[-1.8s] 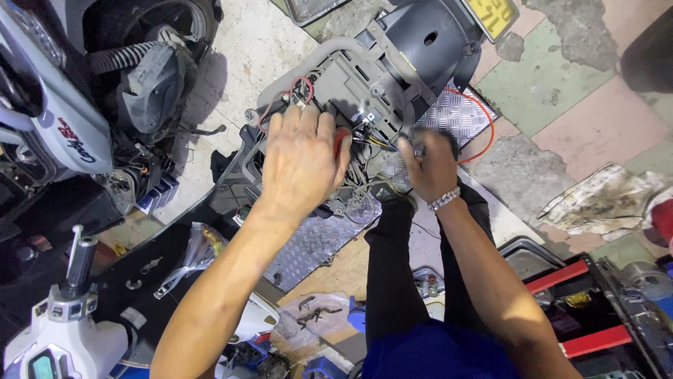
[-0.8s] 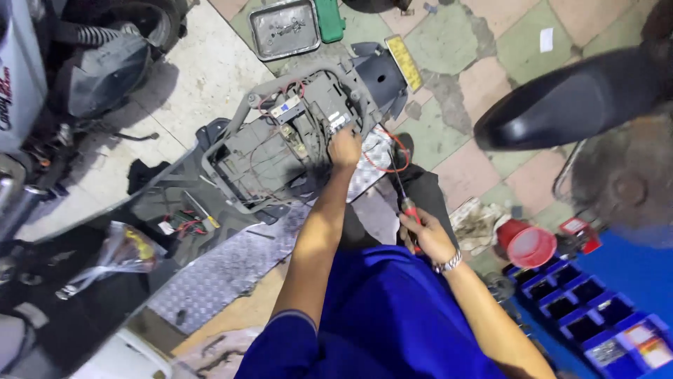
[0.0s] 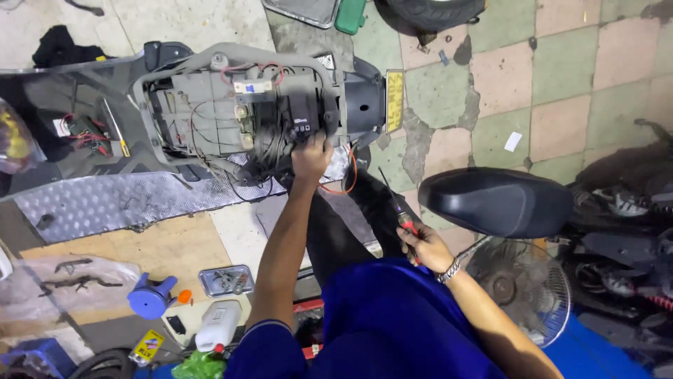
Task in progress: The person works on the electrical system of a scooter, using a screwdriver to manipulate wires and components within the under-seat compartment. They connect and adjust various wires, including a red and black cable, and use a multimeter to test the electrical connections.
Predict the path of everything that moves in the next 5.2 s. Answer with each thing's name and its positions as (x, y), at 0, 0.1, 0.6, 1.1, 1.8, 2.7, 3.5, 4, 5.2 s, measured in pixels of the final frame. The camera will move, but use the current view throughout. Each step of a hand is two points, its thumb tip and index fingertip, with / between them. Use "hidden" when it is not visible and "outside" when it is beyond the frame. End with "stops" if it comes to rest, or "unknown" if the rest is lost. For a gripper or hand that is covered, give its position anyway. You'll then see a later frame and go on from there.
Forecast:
red-handled screwdriver: (404, 219) (401, 219) (383, 231) (382, 232) (379, 235) (385, 212) (384, 206) (368, 204) (333, 163)
red and black cable: (343, 191) (343, 191) (343, 191) (343, 191) (343, 191) (343, 191) (343, 191) hidden (319, 193)
yellow, green and blue wires: (301, 149) (302, 147) (302, 166) (301, 170) (308, 162) (304, 164) (300, 166) (295, 169) (301, 146)
left hand: (323, 146)/(321, 142) (311, 154)/(311, 156) (324, 184)/(325, 180) (323, 191)/(328, 184) (338, 192)/(341, 188) (338, 182)/(337, 182) (331, 186)/(331, 183) (311, 181)/(307, 181) (309, 146)/(310, 142)
right hand: (400, 233)/(401, 239) (399, 233)/(401, 239) (383, 248)/(392, 242) (382, 252)/(392, 243) (380, 251)/(390, 250) (383, 224)/(389, 215) (385, 219)/(387, 208) (368, 217)/(372, 207) (331, 181)/(350, 175)

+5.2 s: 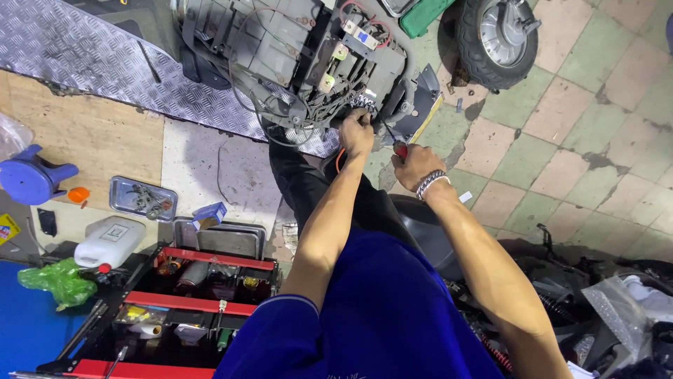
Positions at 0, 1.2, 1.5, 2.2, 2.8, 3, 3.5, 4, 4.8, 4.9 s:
red-handled screwdriver: (399, 146) (399, 144) (399, 139) (388, 125) (386, 120) (392, 135) (393, 117) (390, 123) (393, 124) (396, 125)
left hand: (368, 116)/(369, 113) (370, 116)/(370, 119) (369, 116)/(364, 118) (367, 115)/(366, 117) (369, 117)/(366, 116) (388, 118)/(391, 123) (390, 103)/(394, 106) (388, 106)/(392, 106) stops
right hand: (391, 162)/(404, 164) (394, 161)/(412, 157) (395, 158)/(412, 155) (402, 145)/(407, 152) (396, 139)/(403, 145) (381, 139)/(395, 146) (420, 146)/(406, 118) (406, 137)/(413, 122) (408, 138)/(419, 122) (405, 135)/(423, 120)

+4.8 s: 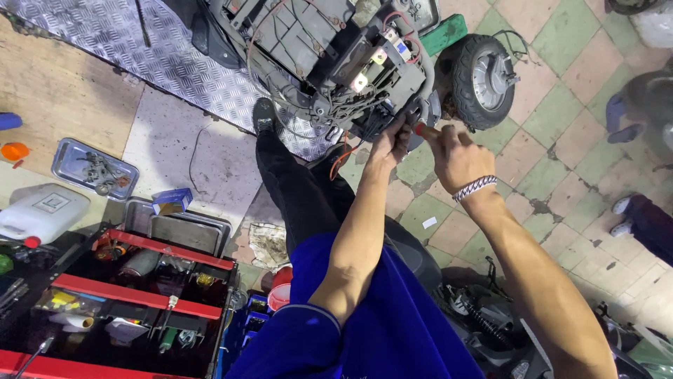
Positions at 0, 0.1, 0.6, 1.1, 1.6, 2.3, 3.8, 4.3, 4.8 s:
left hand: (403, 114)/(406, 117) (405, 117)/(406, 117) (404, 118)/(405, 120) (379, 123)/(376, 127) (374, 127)/(372, 125) (383, 127)/(378, 127) (401, 111)/(406, 113) stops
right hand: (431, 144)/(442, 131) (430, 141)/(446, 130) (432, 137)/(442, 139) (417, 137)/(432, 138) (433, 142)/(443, 130) (425, 138)/(436, 124) (419, 134)/(443, 111) (420, 147)/(432, 111) (415, 134)/(434, 139)

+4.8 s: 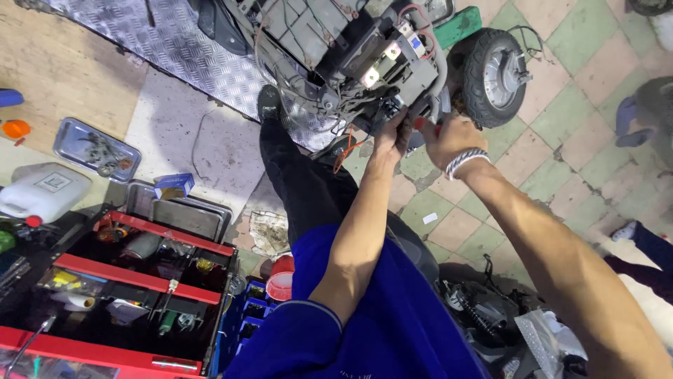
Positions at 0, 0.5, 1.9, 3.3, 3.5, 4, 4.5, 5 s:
red-handled screwdriver: (420, 123) (429, 127) (418, 120) (415, 119) (418, 117) (416, 120) (418, 129) (425, 194)
left hand: (403, 108)/(408, 114) (410, 111)/(411, 118) (403, 99)/(409, 113) (403, 106)/(408, 111) (406, 104)/(410, 111) (381, 130)/(380, 138) (374, 127)/(369, 127) (358, 133)/(357, 130)
right hand: (419, 135)/(437, 141) (424, 139)/(437, 137) (425, 132)/(436, 117) (413, 129)/(439, 110) (432, 139)/(430, 124) (421, 131)/(434, 132) (411, 131)/(425, 145) (407, 205)/(409, 215)

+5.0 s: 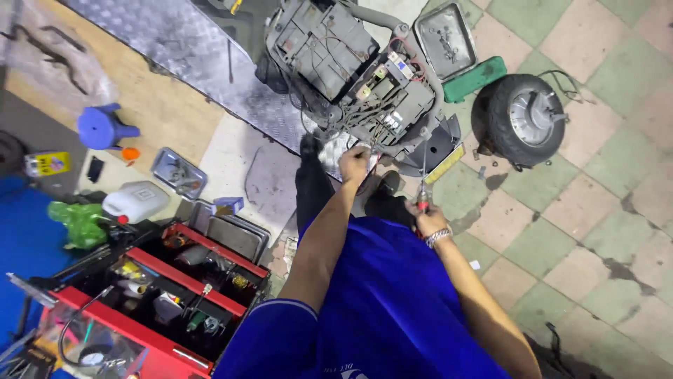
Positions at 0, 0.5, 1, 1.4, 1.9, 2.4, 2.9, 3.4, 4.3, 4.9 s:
red-handled screwdriver: (423, 198) (453, 208) (433, 251) (387, 224) (381, 183) (381, 170) (375, 167) (375, 167) (379, 173) (383, 174)
left hand: (370, 149)/(370, 147) (361, 180)/(359, 183) (364, 166)/(363, 163) (373, 162)/(368, 154) (375, 155)/(372, 152) (370, 153)/(367, 152) (373, 152)/(368, 151) (368, 151)/(365, 154) (373, 150)/(372, 150) (365, 159)/(364, 151)
right hand: (404, 206)/(409, 219) (434, 206)/(435, 210) (416, 249)/(418, 254) (375, 221)/(379, 225) (370, 180)/(371, 186) (369, 167)/(370, 173) (367, 165)/(366, 169) (367, 165)/(368, 168) (368, 167)/(369, 173) (377, 168)/(375, 173)

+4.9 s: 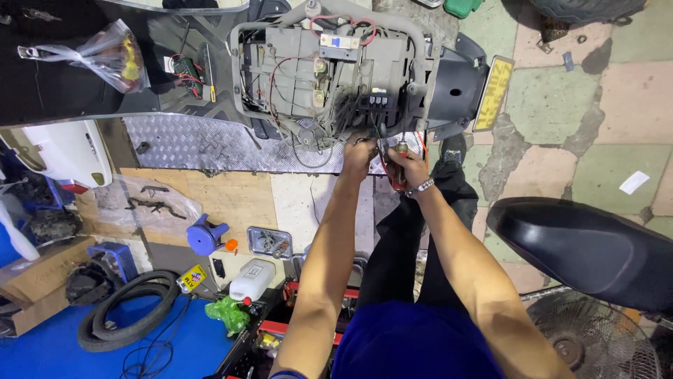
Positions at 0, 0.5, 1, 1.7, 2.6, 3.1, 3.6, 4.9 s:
yellow, green and blue wires: (377, 123) (376, 126) (371, 122) (371, 119) (371, 137) (372, 138) (374, 130) (370, 143)
left hand: (375, 145)/(370, 138) (380, 150)/(375, 144) (369, 135)/(367, 137) (370, 133)/(365, 128) (376, 156)/(372, 154) (375, 159)/(372, 160) (374, 157)/(371, 158) (377, 163)/(371, 164)
right hand: (389, 148)/(392, 154) (383, 154)/(386, 153) (379, 151)/(385, 150) (375, 143)/(382, 151) (377, 151)/(378, 146) (382, 145)/(383, 141) (382, 146)/(381, 140) (376, 160)/(380, 156)

